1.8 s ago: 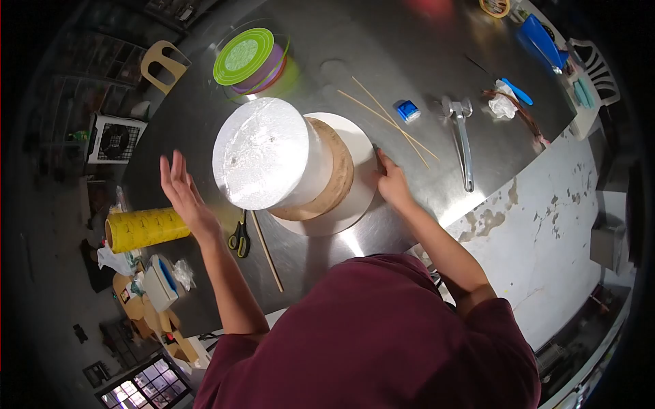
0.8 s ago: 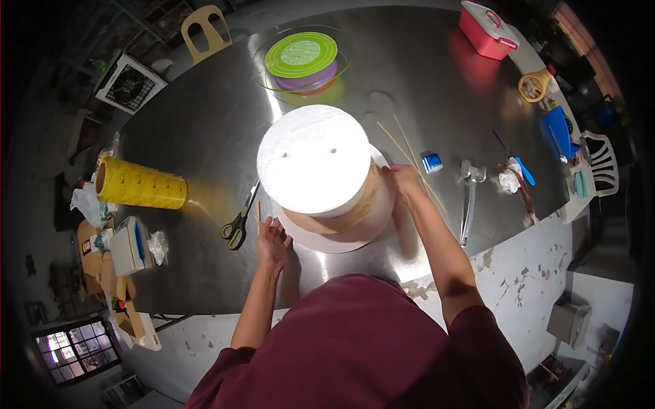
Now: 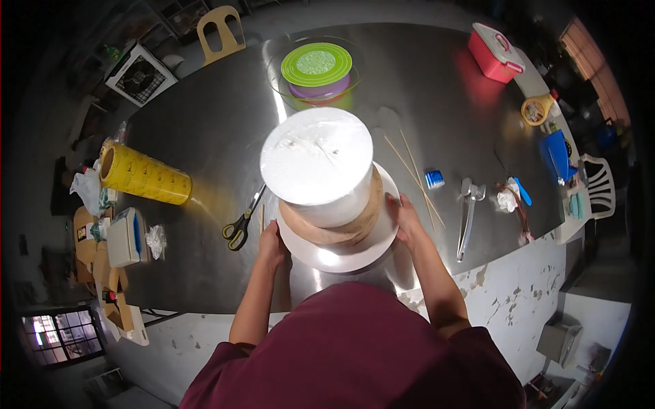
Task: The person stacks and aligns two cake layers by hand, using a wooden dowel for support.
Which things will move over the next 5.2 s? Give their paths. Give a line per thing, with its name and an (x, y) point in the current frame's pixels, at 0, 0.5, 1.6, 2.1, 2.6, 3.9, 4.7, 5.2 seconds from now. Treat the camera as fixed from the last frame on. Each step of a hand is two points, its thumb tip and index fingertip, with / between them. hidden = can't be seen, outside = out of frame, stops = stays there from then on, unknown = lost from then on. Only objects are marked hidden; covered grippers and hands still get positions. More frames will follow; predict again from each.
two-tier cake on round white board: (327, 194) (347, 176) hidden hidden hidden hidden outside (335, 167)
left hand: (275, 221)/(287, 217) (268, 201)/(279, 198) (103, 145)/(134, 67) unknown
right hand: (388, 194)/(392, 193) (399, 184)/(395, 180) (461, 14)/(426, 15) unknown

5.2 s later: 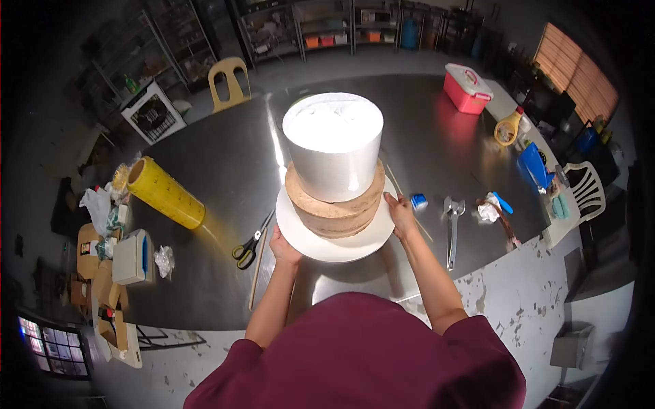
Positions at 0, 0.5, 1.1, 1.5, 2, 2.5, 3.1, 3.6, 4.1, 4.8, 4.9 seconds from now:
two-tier cake on round white board: (334, 184) (327, 206) (323, 198) stops
thin wooden skewer: (411, 213) (411, 213) (411, 213) (411, 213) (411, 213) (411, 213) (411, 213) (411, 213) (411, 213) (396, 187) (397, 162)
left hand: (278, 224)/(290, 210) (285, 245)/(297, 242) (284, 247)/(297, 250) (270, 244)/(272, 245) (304, 179)/(293, 147) (305, 182)/(290, 148) (296, 180)/(296, 163) (300, 179)/(299, 162) (305, 179)/(303, 162) (282, 167)/(281, 152) (276, 167)/(275, 150)
right hand: (385, 193)/(382, 192) (374, 204)/(373, 203) (366, 194)/(371, 194) (369, 175)/(376, 176) (314, 182)/(309, 143) (316, 182)/(308, 144) (333, 169)/(333, 156) (332, 170)/(333, 157) (351, 151)/(351, 141) (398, 195)/(402, 194) (400, 177)/(403, 175)

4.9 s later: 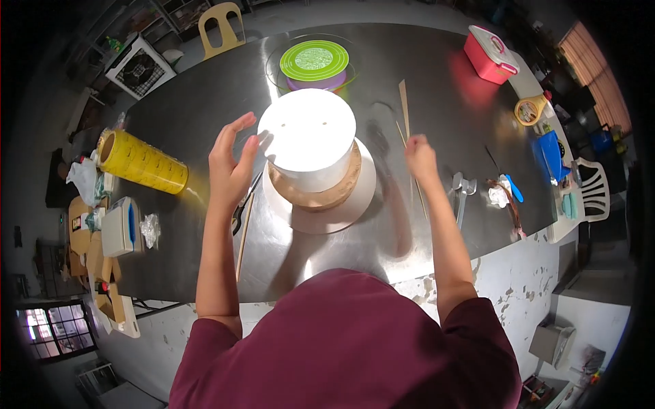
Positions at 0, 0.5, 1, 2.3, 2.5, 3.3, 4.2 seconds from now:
thin wooden skewer: (407, 128) (286, 63) (259, 71) (277, 54) (262, 61) (280, 57) (281, 60)
left hand: (253, 139)/(252, 116) (272, 148)/(267, 120) (273, 149)/(269, 123) (295, 130)/(295, 128) (293, 134)/(295, 127) (292, 134)/(290, 135) (293, 134)/(294, 138)
right hand: (409, 144)/(412, 142) (306, 55)/(299, 52) (281, 76)/(289, 76) (275, 80)/(286, 82) (278, 80)/(289, 80) stops

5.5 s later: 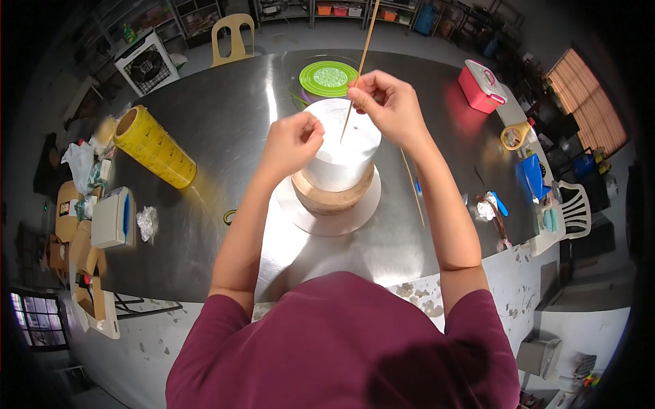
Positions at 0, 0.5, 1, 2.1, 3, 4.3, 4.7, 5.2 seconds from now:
thin wooden skewer: (363, 59) (380, 56) (382, 58) (387, 51) (378, 57) (355, 64) (357, 62) (356, 78)
left hand: (316, 132)/(316, 134) (217, 343)/(214, 347) (240, 209)/(232, 202) (337, 128)/(339, 128) (264, 167)/(261, 169) (254, 245)/(243, 233) (351, 172)/(319, 129) (350, 170)/(322, 132)
right hand: (349, 93)/(353, 91) (363, 132)/(363, 120) (346, 136)/(351, 121) (343, 135)/(355, 120) (342, 129)/(348, 123) (334, 91)/(355, 95) (334, 91)/(359, 102) (334, 111)/(356, 124)

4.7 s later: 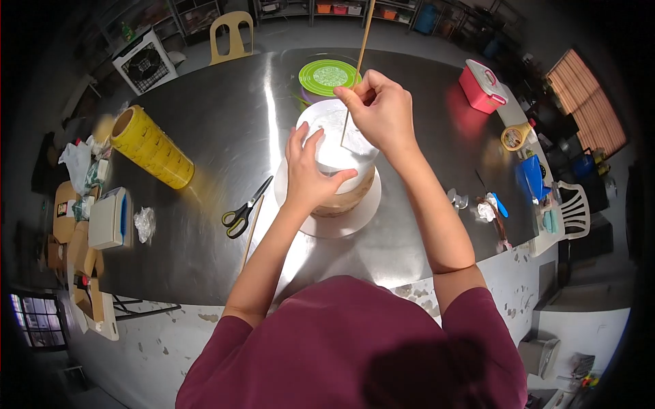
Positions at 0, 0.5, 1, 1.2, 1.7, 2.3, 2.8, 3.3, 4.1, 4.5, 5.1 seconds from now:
thin wooden skewer: (360, 61) (359, 78) (352, 77) (350, 77) (351, 72) (355, 74) (353, 79) (346, 80) (354, 88) (351, 93) (353, 94)
left hand: (352, 174)/(320, 130) (351, 172)/(322, 134) (351, 173)/(320, 133) (351, 172)/(320, 133) (350, 171)/(319, 133) (353, 127)/(346, 130) (348, 132)/(348, 134) (345, 127)/(344, 124) (348, 129)/(346, 126) (347, 133)/(347, 132) (346, 130)/(343, 130)
right hand: (336, 92)/(362, 103) (336, 112)/(358, 125) (343, 108)/(344, 106) (338, 107)/(343, 107) (340, 102)/(344, 102) (343, 102)/(352, 103) (337, 107)/(353, 107) (333, 104)/(350, 107) (335, 105)/(355, 109) (333, 112)/(352, 116) (344, 96)/(355, 97)

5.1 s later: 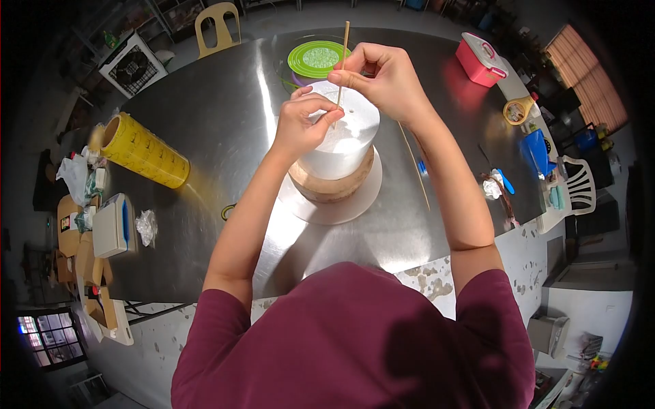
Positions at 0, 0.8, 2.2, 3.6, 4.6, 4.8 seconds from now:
thin wooden skewer: (342, 75) (338, 87) (335, 86) (336, 114) (336, 122) (336, 122)
right hand: (330, 77)/(344, 77) (326, 92)/(347, 98) (324, 82)/(343, 85) (323, 117)/(339, 115) (333, 109)/(336, 105) (332, 110)/(335, 106)

